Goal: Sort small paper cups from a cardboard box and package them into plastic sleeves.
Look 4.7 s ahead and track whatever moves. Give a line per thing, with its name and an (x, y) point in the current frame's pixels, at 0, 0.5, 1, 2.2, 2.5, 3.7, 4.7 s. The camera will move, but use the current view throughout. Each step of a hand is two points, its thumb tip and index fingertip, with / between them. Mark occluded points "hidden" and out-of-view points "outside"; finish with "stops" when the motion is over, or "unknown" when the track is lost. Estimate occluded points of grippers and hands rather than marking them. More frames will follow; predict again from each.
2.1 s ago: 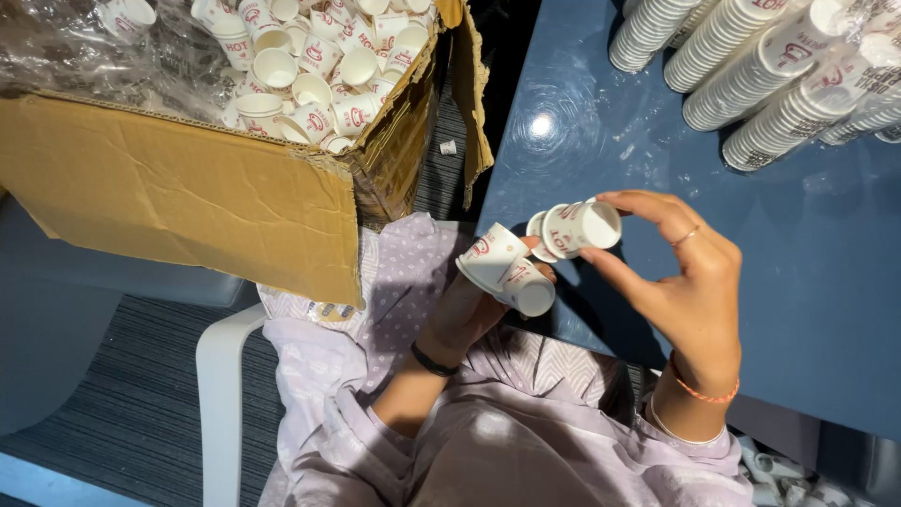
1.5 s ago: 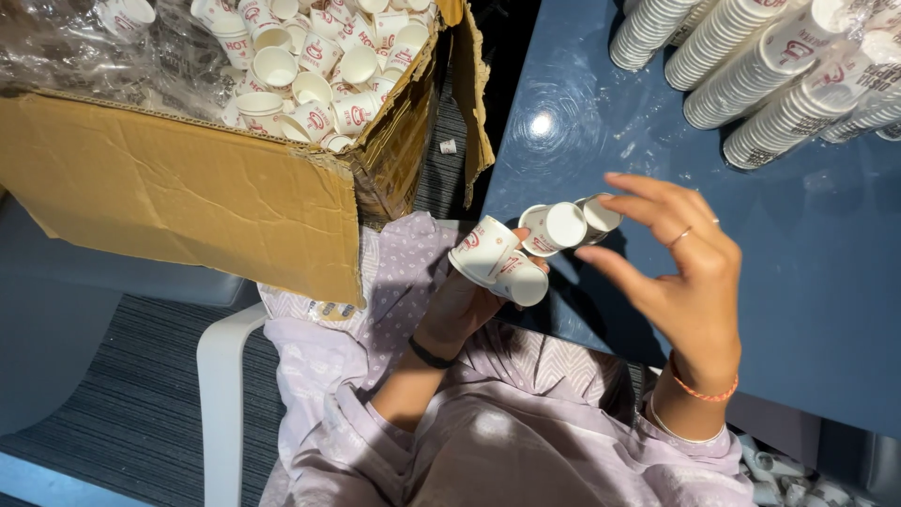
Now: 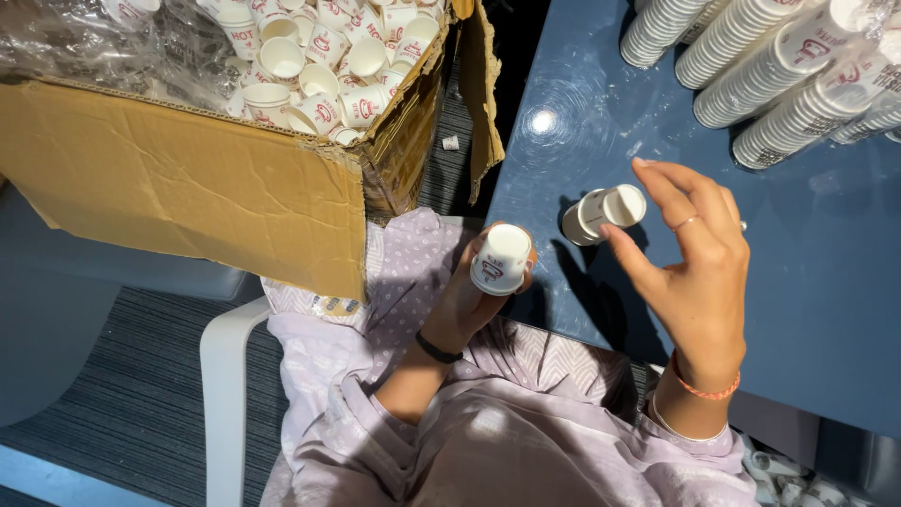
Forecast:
white paper cup: hidden (586, 232) (611, 204) hidden hidden hidden hidden
left hand: (494, 230)/(520, 243) (515, 247)/(526, 238) (513, 245)/(519, 244) (536, 254)/(538, 243) (540, 255)/(544, 244) (332, 113)/(311, 55) (336, 96)/(322, 94)
right hand: (612, 225)/(631, 167) (571, 276)/(592, 239) (632, 232)/(661, 218) (627, 219)/(634, 209) (606, 241)/(628, 201) (652, 214)/(719, 160) (690, 240)/(775, 173)

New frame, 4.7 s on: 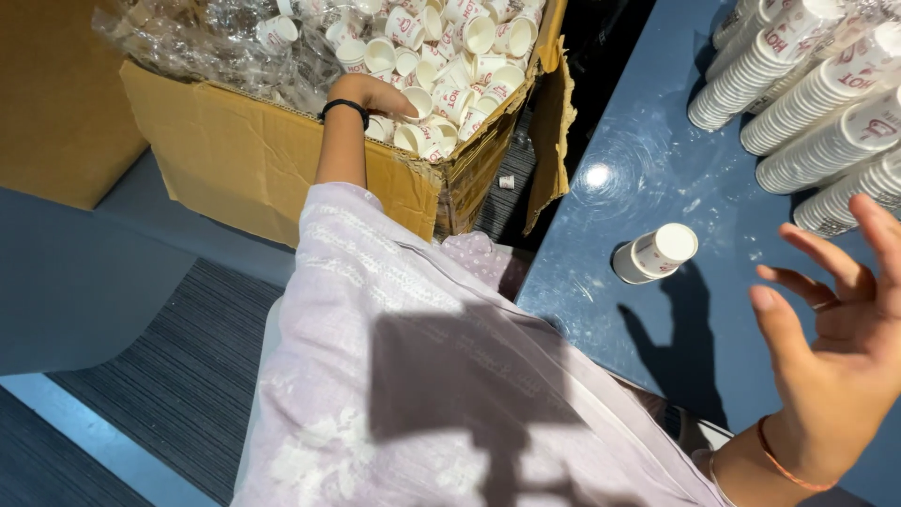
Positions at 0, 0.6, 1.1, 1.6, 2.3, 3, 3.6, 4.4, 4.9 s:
handful of paper cups: hidden (382, 134) (390, 108) (515, 115) (553, 267) (569, 282) (563, 280) (554, 305) (551, 301)
white paper cup: hidden hidden hidden hidden (742, 231) (684, 235) (723, 238) hidden hidden
white paper cup: hidden hidden hidden hidden (553, 242) (573, 262) (567, 259) (663, 242) (692, 230)
left hand: (416, 116)/(403, 113) (413, 118)/(402, 119) (411, 86)/(415, 99) (502, 74)/(539, 81) (558, 244)/(578, 228) (589, 289)/(586, 251) (579, 275)/(580, 249) (574, 250)/(579, 256) (556, 222)/(544, 272)
right hand: (747, 283)/(841, 229) outside/(883, 234) outside/(824, 229) (827, 277)/(807, 247) (741, 255)/(782, 231) (679, 264)/(694, 212) (704, 264)/(740, 234) (654, 268)/(690, 235) (709, 264)/(798, 218)

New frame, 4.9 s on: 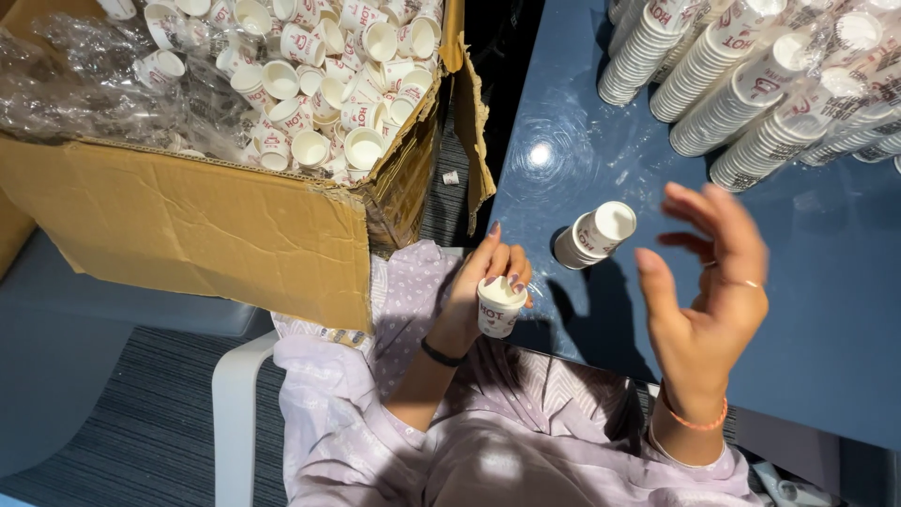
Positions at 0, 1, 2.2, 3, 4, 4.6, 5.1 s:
handful of paper cups: (500, 306) (500, 251) hidden hidden hidden hidden hidden
handful of paper cups: hidden hidden hidden hidden (374, 107) (490, 237) (472, 278)
white paper cup: hidden (596, 253) (605, 224) hidden hidden hidden hidden
white paper cup: hidden (501, 251) (654, 249) (608, 238) hidden hidden hidden
white paper cup: hidden hidden hidden hidden hidden (565, 231) (636, 220)
left hand: (490, 227)/(488, 278) (469, 247)/(489, 240) (452, 232)/(480, 248) (466, 237)/(508, 242) (381, 113)/(365, 88) (449, 219)/(493, 205) (462, 290)/(496, 247)
right hand: (629, 257)/(698, 204) (583, 288)/(591, 246) (602, 265)/(645, 237) (717, 260)/(795, 196) (728, 276)/(794, 246) (599, 300)/(664, 236) (624, 233)/(669, 224)

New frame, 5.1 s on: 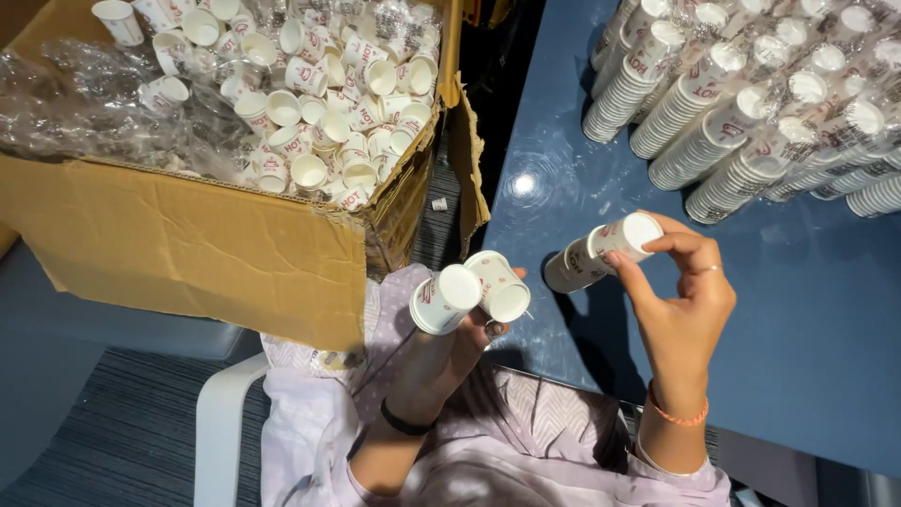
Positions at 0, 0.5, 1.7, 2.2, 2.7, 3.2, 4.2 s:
handful of paper cups: (469, 293) (508, 314) (509, 313) (504, 308) (497, 317) (523, 334) (543, 340)
white paper cup: (625, 239) (603, 250) hidden hidden hidden hidden hidden
white paper cup: hidden hidden (539, 299) (548, 301) (610, 254) (601, 257) hidden
left hand: (459, 304)/(492, 263) (507, 320)/(527, 293) (504, 320)/(534, 293) (492, 309)/(517, 293) (496, 311)/(504, 295) (511, 321)/(521, 309) (525, 327)/(525, 313)
right hand: (614, 252)/(655, 244) (553, 340)/(580, 281) (595, 271)/(626, 244) (551, 347)/(556, 295) (612, 271)/(636, 241) (560, 361)/(572, 310) (589, 349)/(609, 287)

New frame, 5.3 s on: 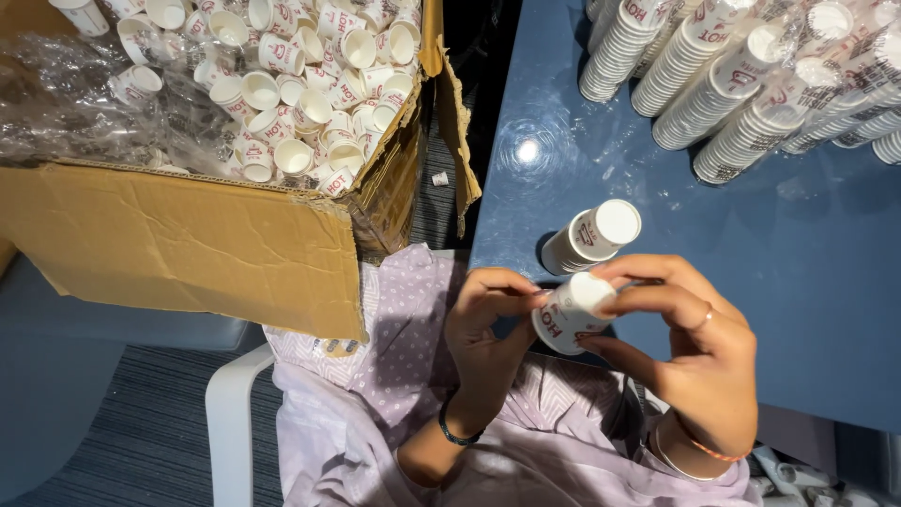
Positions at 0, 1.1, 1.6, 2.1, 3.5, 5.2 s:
handful of paper cups: hidden hidden hidden (336, 49) (533, 286) hidden
left hand: (547, 308)/(538, 300) (351, 216)/(350, 197) (356, 145)/(351, 109) (316, 70)/(321, 47) (497, 289)/(499, 272) (253, 111)/(218, 79)
right hand: (581, 347)/(602, 296) (731, 243)/(736, 234) unknown

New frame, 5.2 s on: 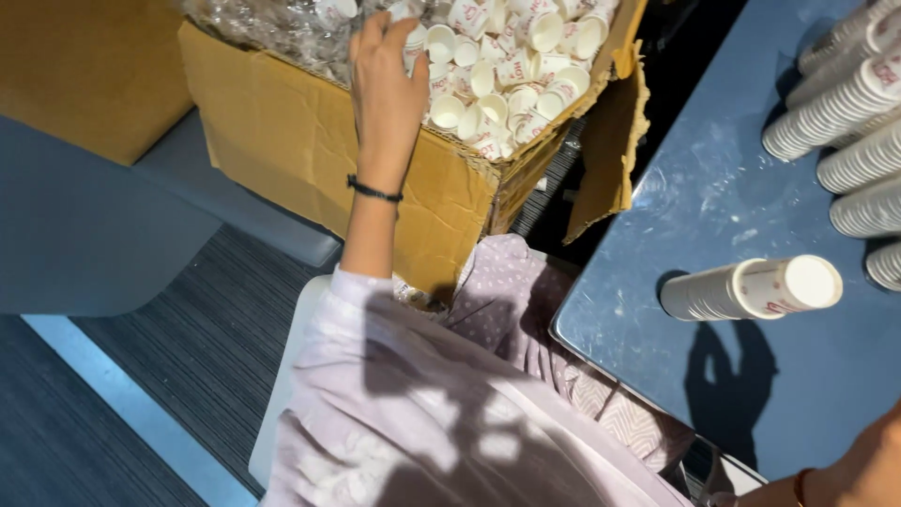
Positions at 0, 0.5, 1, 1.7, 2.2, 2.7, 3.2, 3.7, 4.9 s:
stack of paper cups: (746, 290) (746, 290) (746, 290) (746, 290) (746, 290) (746, 290) (757, 290) (777, 303) (709, 263)
clear plastic sleeve: hidden (212, 7) outside (695, 414) (835, 357) (891, 272) (819, 270) (797, 285) (703, 256)
left hand: (421, 61)/(406, 21) (257, 1)/outside (477, 21)/outside (745, 298)/(768, 264) (774, 263)/(801, 250) (717, 265)/(737, 247) (678, 289)/(701, 271) (712, 320)/(730, 266) (683, 333)/(670, 318)

